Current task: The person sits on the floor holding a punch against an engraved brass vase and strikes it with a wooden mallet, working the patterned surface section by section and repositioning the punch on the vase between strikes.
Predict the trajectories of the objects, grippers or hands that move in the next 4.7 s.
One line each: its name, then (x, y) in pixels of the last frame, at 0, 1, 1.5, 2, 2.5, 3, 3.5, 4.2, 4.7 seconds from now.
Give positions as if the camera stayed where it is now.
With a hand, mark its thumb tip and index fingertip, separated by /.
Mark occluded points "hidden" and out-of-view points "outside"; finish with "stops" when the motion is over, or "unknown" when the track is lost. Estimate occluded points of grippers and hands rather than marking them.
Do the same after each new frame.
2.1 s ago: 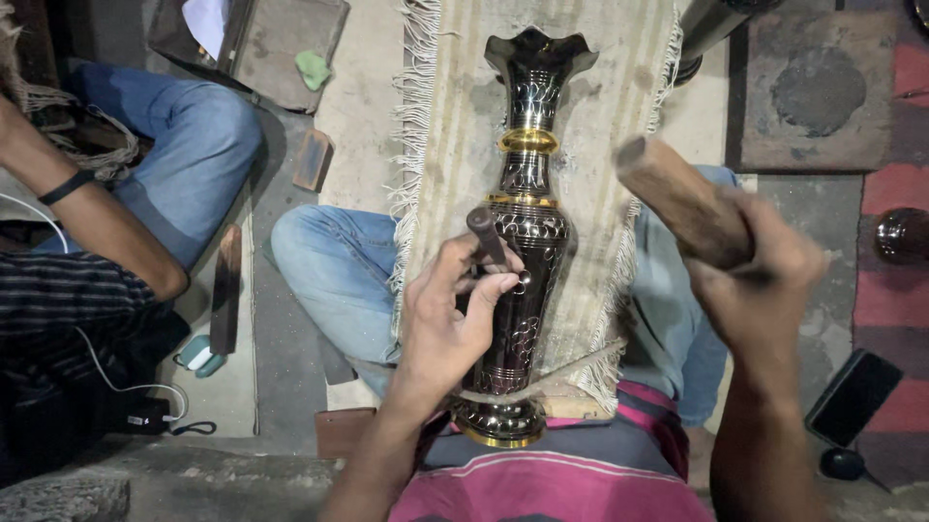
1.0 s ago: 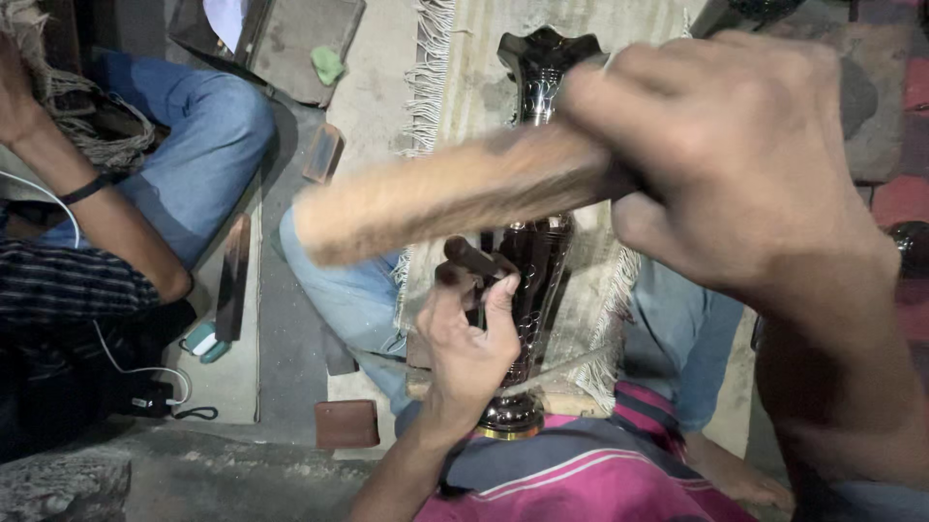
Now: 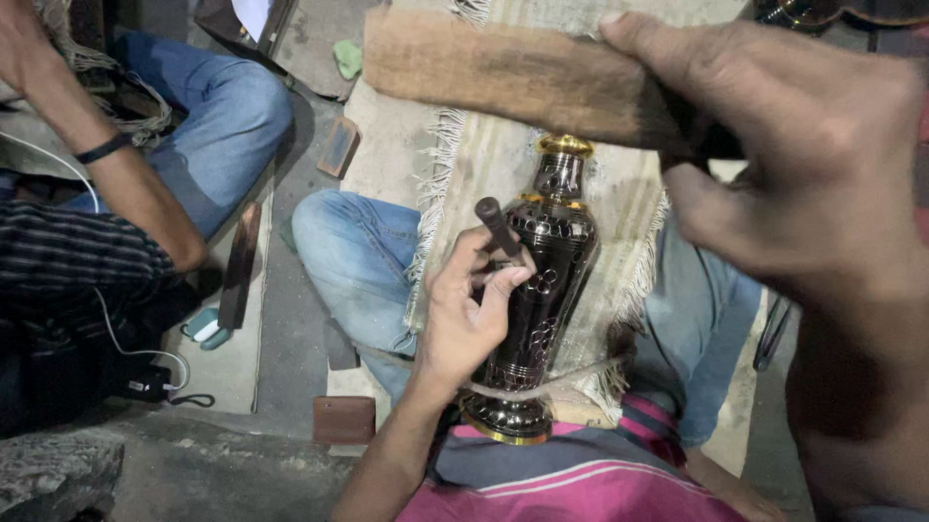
wooden mallet stick: (544, 84) (673, 178) (778, 269) (716, 322) (746, 400) (836, 355) (886, 244) (577, 166) (515, 174)
dark metal punch: (502, 235) (442, 207) (642, 256) (642, 304) (629, 314) (630, 297) (605, 240) (545, 234) (535, 240)
left hand: (519, 267)/(512, 236) (484, 239)/(464, 210) (576, 263)/(634, 236) (579, 277)/(647, 291) (577, 274)/(645, 291) (551, 260)/(625, 271) (559, 264)/(594, 235) (536, 253)/(537, 221) (530, 259)/(532, 232)
right hand: (705, 200)/(606, 101) (657, 223)/(684, 146) (677, 320)/(706, 300) (676, 332)/(713, 321) (685, 326)/(731, 331) (694, 310)/(737, 299) (749, 257)/(800, 216) (678, 185)/(676, 105) (650, 197)/(656, 127)

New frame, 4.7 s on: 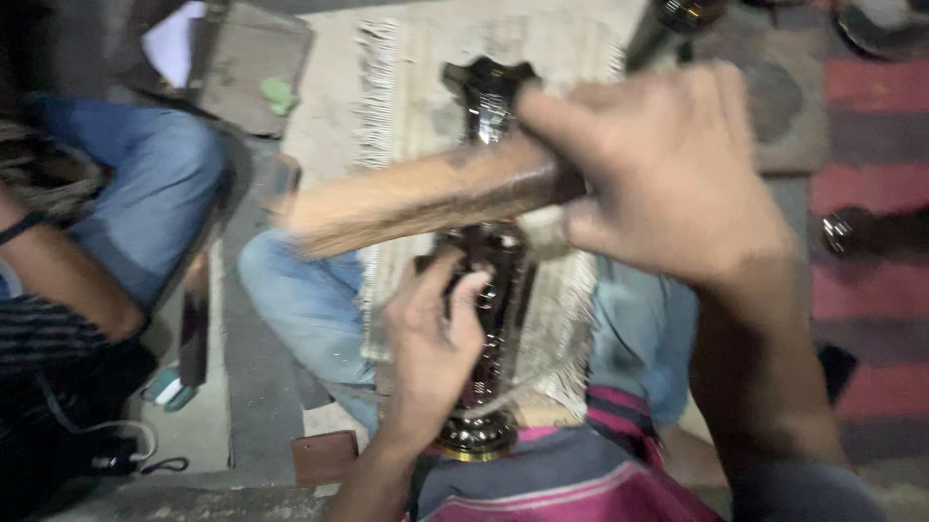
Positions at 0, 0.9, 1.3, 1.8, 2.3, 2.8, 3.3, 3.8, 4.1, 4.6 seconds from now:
wooden mallet stick: (436, 196) (602, 214) (794, 123) outside (871, 87) (751, 105) (672, 136) (526, 143) (533, 157) (551, 172)
dark metal punch: (473, 254) (331, 244) (327, 249) hidden hidden hidden hidden hidden hidden hidden
orange-handled punch: hidden hidden hidden hidden hidden (612, 199) (398, 174) (386, 175) (391, 131) (376, 153)
left hand: (471, 273)/(469, 247) (369, 267)/(353, 247) (366, 273)/(353, 253) (277, 363)/(269, 376) (317, 396)/(326, 418) (548, 270)/(542, 224) (427, 218)/(434, 197) (417, 201)/(410, 187) (428, 139)/(415, 131) (418, 191)/(389, 150)
right hand: (569, 199)/(558, 134) (534, 265)/(556, 237) (739, 167)/(794, 128) (876, 25)/outside (901, 41)/outside (602, 225)/(619, 197) (589, 218)/(612, 187) (500, 249)/(558, 195) (519, 253)/(547, 195) (537, 258)/(547, 192)

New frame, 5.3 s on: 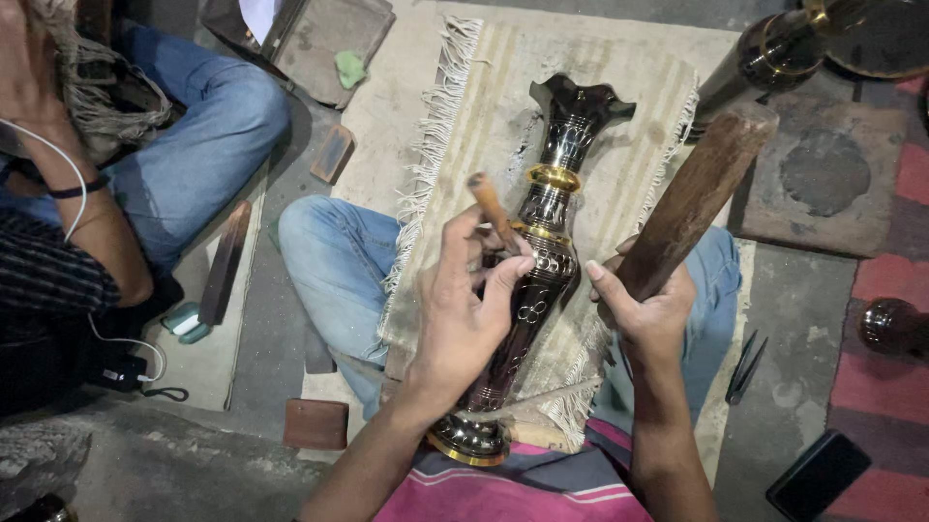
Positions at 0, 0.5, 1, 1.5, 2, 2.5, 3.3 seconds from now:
wooden mallet stick: (688, 210) (725, 128) (520, 119) (514, 156) (647, 169) (843, 315) (768, 276)
orange-handled punch: (496, 218) (489, 217) (482, 221) (497, 233) (554, 234) (620, 282) (538, 220)
left hand: (522, 256)/(490, 203) (522, 261)/(482, 209) (517, 262)/(477, 212) (521, 265)/(490, 235) (541, 270)/(538, 230) (558, 291)/(607, 267) (530, 266)/(531, 221)
right hand: (596, 271)/(624, 254) (694, 215)/(752, 150) (698, 144)/(638, 49) (713, 184)/(679, 106) (768, 211)/(749, 137) (716, 316)/(757, 302) (706, 318)/(741, 314)

